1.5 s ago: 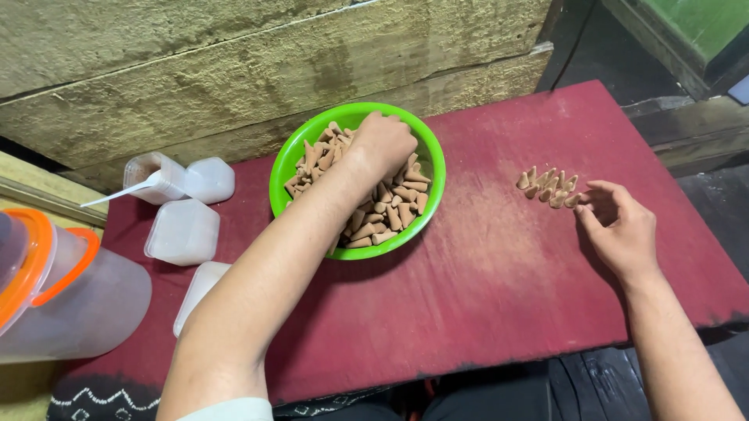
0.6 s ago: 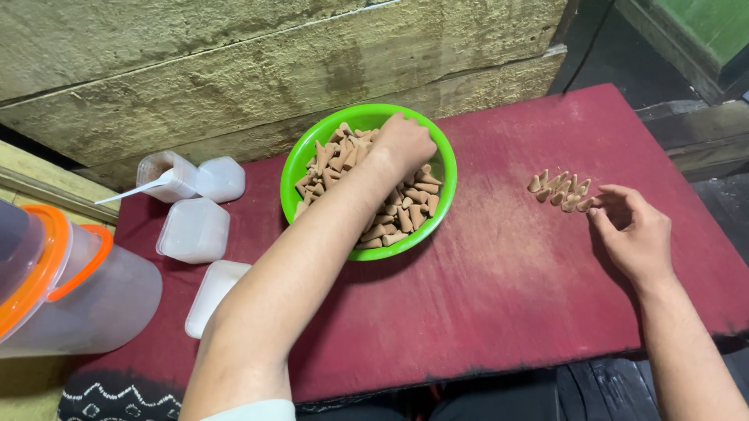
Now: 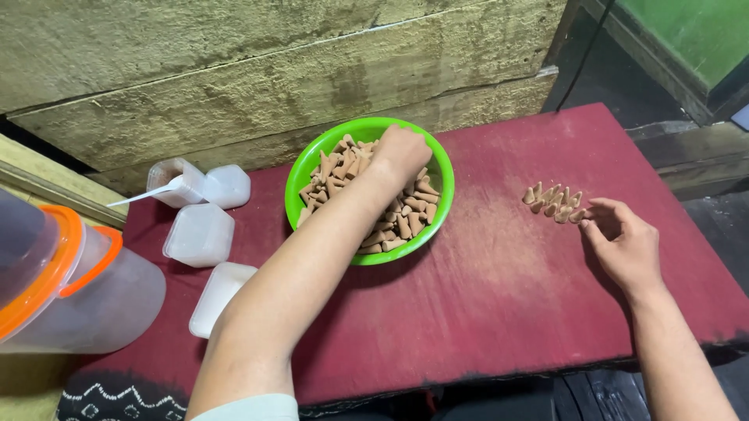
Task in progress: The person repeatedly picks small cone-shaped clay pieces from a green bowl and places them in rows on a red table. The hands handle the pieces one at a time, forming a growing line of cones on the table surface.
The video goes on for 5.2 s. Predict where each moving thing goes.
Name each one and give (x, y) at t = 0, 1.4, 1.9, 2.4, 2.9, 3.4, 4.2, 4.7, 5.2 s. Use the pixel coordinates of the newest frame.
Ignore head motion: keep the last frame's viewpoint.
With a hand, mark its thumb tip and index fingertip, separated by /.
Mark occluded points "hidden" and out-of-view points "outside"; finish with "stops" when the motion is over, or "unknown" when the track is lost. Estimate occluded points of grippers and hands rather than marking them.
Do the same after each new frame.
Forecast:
small clay cone: hidden (507, 250) (526, 197) (524, 203) stops
small clay cone: hidden (579, 255) (585, 208) stops
left hand: (413, 161)/(411, 170) (511, 262)/(514, 244) (527, 197)/(532, 193) (525, 214)/(525, 190) (418, 218)/(411, 204) (401, 197)/(401, 196) (316, 225)/(316, 221) stops
right hand: (584, 223)/(590, 202) (577, 261)/(587, 248) (589, 211)/(588, 199) (589, 211)/(594, 193) (594, 212)/(598, 192) (605, 203)/(610, 188) (399, 159)/(398, 148) (402, 166)/(398, 157) (379, 174)/(376, 162)

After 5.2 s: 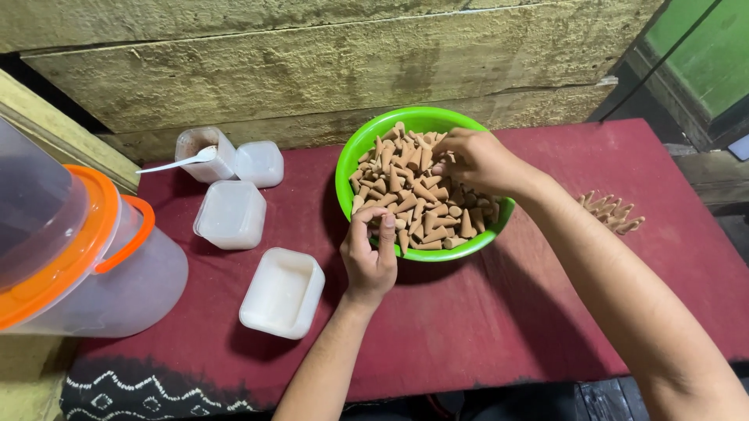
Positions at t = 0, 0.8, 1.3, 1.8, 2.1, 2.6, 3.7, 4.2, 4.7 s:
small clay cone: (396, 223) (400, 224) (401, 223) (400, 224) (400, 225) (455, 255) (592, 220) stops
small clay cone: hidden hidden (429, 159) (466, 137) (506, 205) (559, 274) (631, 269) (627, 265) (607, 218)
small clay cone: hidden hidden hidden hidden (570, 220) hidden (648, 274) (659, 280) (645, 263)
left hand: (384, 215)/(384, 213) (393, 215)/(392, 213) (393, 213)/(392, 212) (392, 215)/(391, 213) (387, 220)/(388, 215) (473, 260)/(461, 245) (599, 226)/(603, 217) (587, 264)/(593, 260) (553, 279)/(561, 277)
right hand: (439, 170)/(435, 157) (435, 186)/(431, 179) (439, 172)/(437, 158) (465, 154)/(473, 141) (517, 225)/(522, 205) (568, 291)/(567, 281) (626, 275)/(637, 258) (628, 271)/(633, 264) (626, 239)/(607, 225)

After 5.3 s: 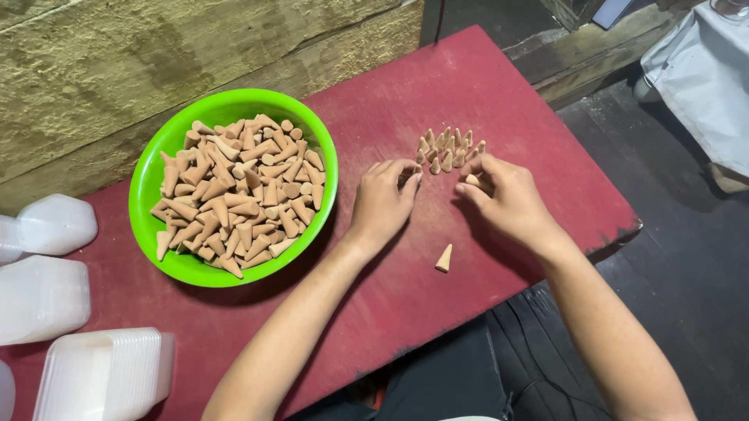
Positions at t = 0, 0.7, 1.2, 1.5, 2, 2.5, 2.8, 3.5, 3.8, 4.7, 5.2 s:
green plastic bowl of cones: (233, 187) (233, 187) (233, 187) (233, 187) (233, 187) (233, 187) (233, 187) (233, 187) (233, 187) (223, 180) (217, 179)
small clay cone: (445, 258) (445, 258) (445, 258) (445, 265) (442, 255) (488, 170) (479, 165) (474, 168) hidden hidden hidden
left hand: (417, 176)/(419, 169) (424, 172)/(423, 166) (406, 171)/(408, 156) (406, 162)/(406, 159) (415, 157)/(419, 138) (417, 159)/(420, 127) (411, 163)/(414, 127) (318, 289)/(319, 289) (214, 276)/(213, 274) (195, 263)/(138, 220) (188, 265)/(132, 221)
right hand: (462, 193)/(461, 176) (464, 181)/(470, 165) (473, 189)/(486, 164) (434, 246)/(440, 228) (440, 265)/(433, 243) (489, 174)/(488, 164) (481, 171)/(481, 154) (484, 174)/(480, 161) (395, 207)/(388, 167) (294, 178)/(297, 181) (289, 186)/(285, 175)

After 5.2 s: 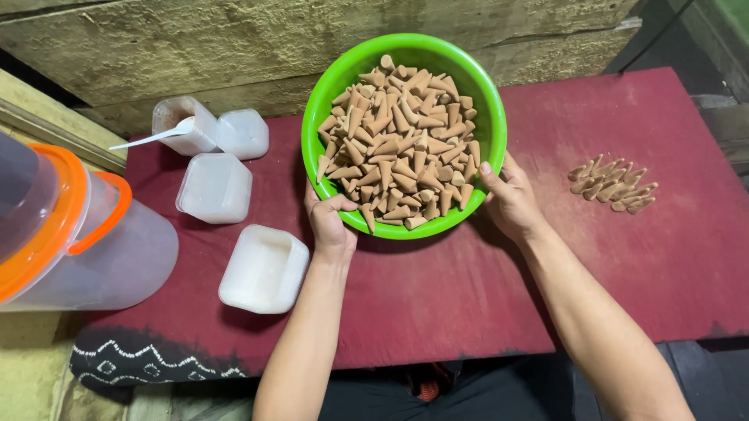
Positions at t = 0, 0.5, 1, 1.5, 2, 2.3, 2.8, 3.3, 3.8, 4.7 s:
small clay cone: hidden hidden hidden hidden (459, 228) (459, 238) (460, 254) (461, 269) stops
small clay cone: hidden hidden hidden hidden hidden hidden (410, 222) (460, 246) (451, 258) (455, 253)
left hand: (355, 202)/(326, 149) (349, 202)/(334, 168) (351, 199)/(328, 149) (355, 200)/(332, 148) (355, 202)/(331, 151) (354, 201)/(332, 155) (361, 205)/(337, 154) (359, 206)/(335, 155) (357, 203)/(332, 150) (356, 200)/(332, 147)
right hand: (478, 162)/(474, 151) (469, 157)/(468, 147) (482, 151)/(503, 117) (435, 147)/(420, 144) (468, 237)/(461, 219) (444, 261)/(438, 245) (411, 226)/(407, 213) (464, 241)/(464, 234) (463, 259)/(458, 257) (469, 257)/(465, 246)

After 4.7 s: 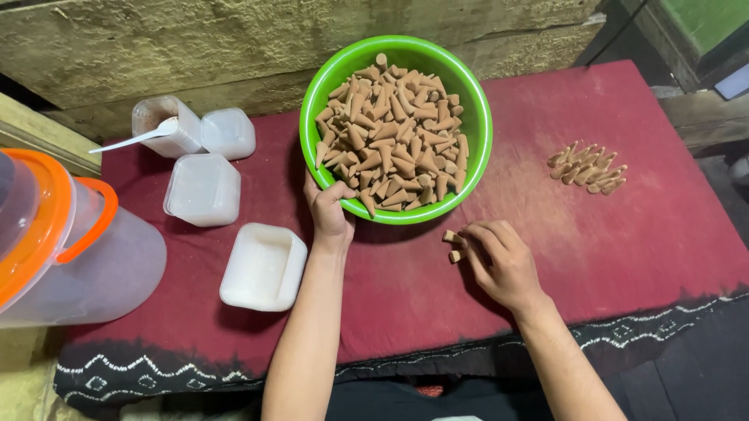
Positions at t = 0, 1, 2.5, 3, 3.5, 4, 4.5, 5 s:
small clay cone: hidden (432, 184) hidden (450, 237) stops
small clay cone: hidden hidden hidden hidden hidden (459, 162) (444, 217) (451, 233)
right hand: (466, 241)/(463, 230) (432, 186)/(426, 179) (441, 243)/(439, 239) (454, 195)/(454, 186) (449, 171)/(452, 166) (441, 173)/(447, 166) (459, 225)/(453, 216) (457, 253)/(455, 244)

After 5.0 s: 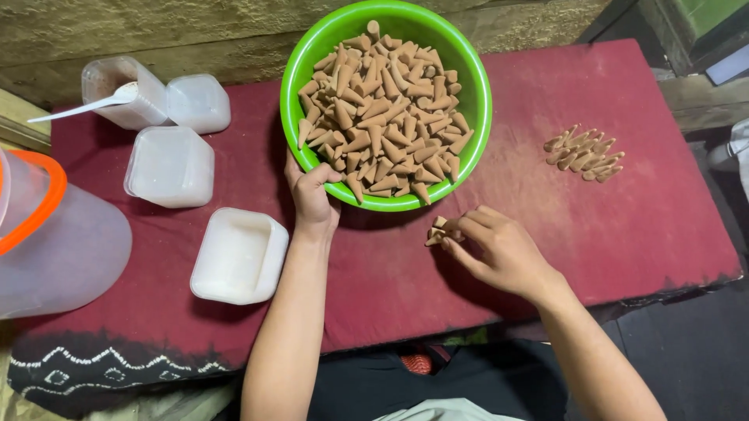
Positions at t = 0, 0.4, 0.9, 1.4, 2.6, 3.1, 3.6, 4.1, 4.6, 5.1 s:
small clay cone: hidden hidden hidden hidden (392, 86) (423, 194) (445, 221) (444, 227) (442, 230) (439, 235)
left hand: (339, 177)/(313, 131) (338, 175)/(312, 129) (338, 175)/(308, 130) (339, 178)/(312, 132) (335, 174)/(309, 117) (339, 175)/(313, 123) (338, 174)/(313, 127) (338, 176)/(313, 127) (338, 176)/(310, 124) (333, 175)/(311, 115)
right hand: (448, 244)/(446, 234) (448, 239)/(444, 227) (454, 213)/(454, 201) (432, 136)/(427, 115) (393, 63)/(401, 67) (435, 212)/(427, 219) (452, 237)/(462, 225) (446, 253)/(432, 240) (410, 208)/(395, 182) (351, 96)/(343, 82)

